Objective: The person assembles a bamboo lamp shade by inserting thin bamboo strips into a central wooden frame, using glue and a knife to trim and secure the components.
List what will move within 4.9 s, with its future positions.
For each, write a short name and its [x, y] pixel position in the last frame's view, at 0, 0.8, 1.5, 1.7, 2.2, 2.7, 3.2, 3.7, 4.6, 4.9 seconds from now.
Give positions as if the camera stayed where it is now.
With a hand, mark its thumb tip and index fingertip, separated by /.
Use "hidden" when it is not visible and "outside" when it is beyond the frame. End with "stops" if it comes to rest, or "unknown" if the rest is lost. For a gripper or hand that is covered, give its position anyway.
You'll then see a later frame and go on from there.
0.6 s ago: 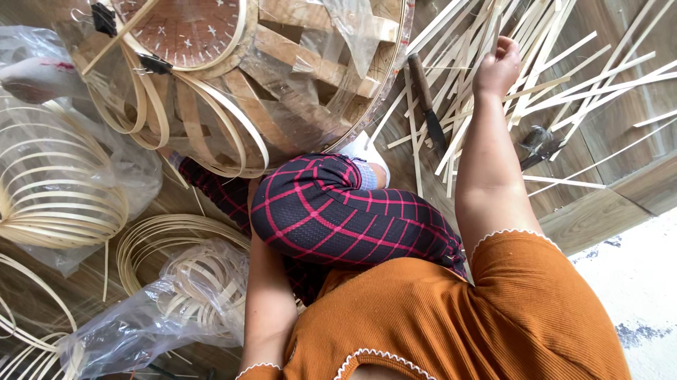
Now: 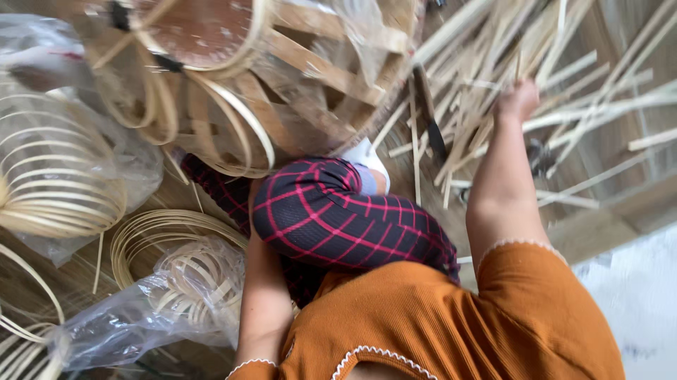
long flat bamboo strip: hidden hidden [498, 16] [489, 17] [380, 106] [402, 86] [381, 123] [383, 120] [355, 107] [351, 117]
thin bamboo strip: hidden hidden outside outside [459, 122] [473, 109] [471, 122] [377, 89] [363, 82] [480, 7]
left hand: [260, 181]/[274, 174] [277, 178]/[270, 163] [252, 128]/[245, 100] [317, 99]/[312, 60] [320, 83]/[329, 61] [361, 100]/[342, 62] [348, 93]/[356, 71] [336, 89]/[342, 70] [288, 90]/[292, 81] [266, 91]/[267, 80]
right hand: [515, 79]/[514, 79] [478, 95]/[497, 95] [498, 85]/[495, 83] [502, 82]/[509, 82] [445, 124]/[452, 112] [441, 127]/[441, 126] [395, 91]/[392, 70] [383, 104]/[379, 101] [370, 101]/[363, 93] [462, 36]/[452, 34]

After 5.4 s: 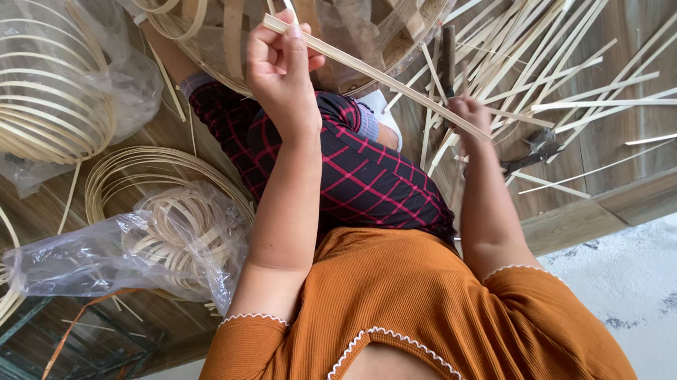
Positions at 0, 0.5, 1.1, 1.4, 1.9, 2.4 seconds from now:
wooden-handled knife: [449, 72] [442, 62] [436, 190] [525, 269] [589, 239] [597, 237]
long flat bamboo strip: [378, 76] [373, 80] [421, 120] [426, 130] [443, 65] [436, 69]
left hand: [293, 29]/[291, 15] [301, 38]/[292, 18] [358, 76]/[376, 63] [410, 115]/[458, 84] [455, 121]/[456, 118] [454, 126]/[453, 124]
right hand: [456, 98]/[449, 100] [450, 62]/[451, 62] [469, 155]/[474, 154] [522, 145]/[518, 142] [493, 171]/[466, 117] [487, 176]/[463, 130]

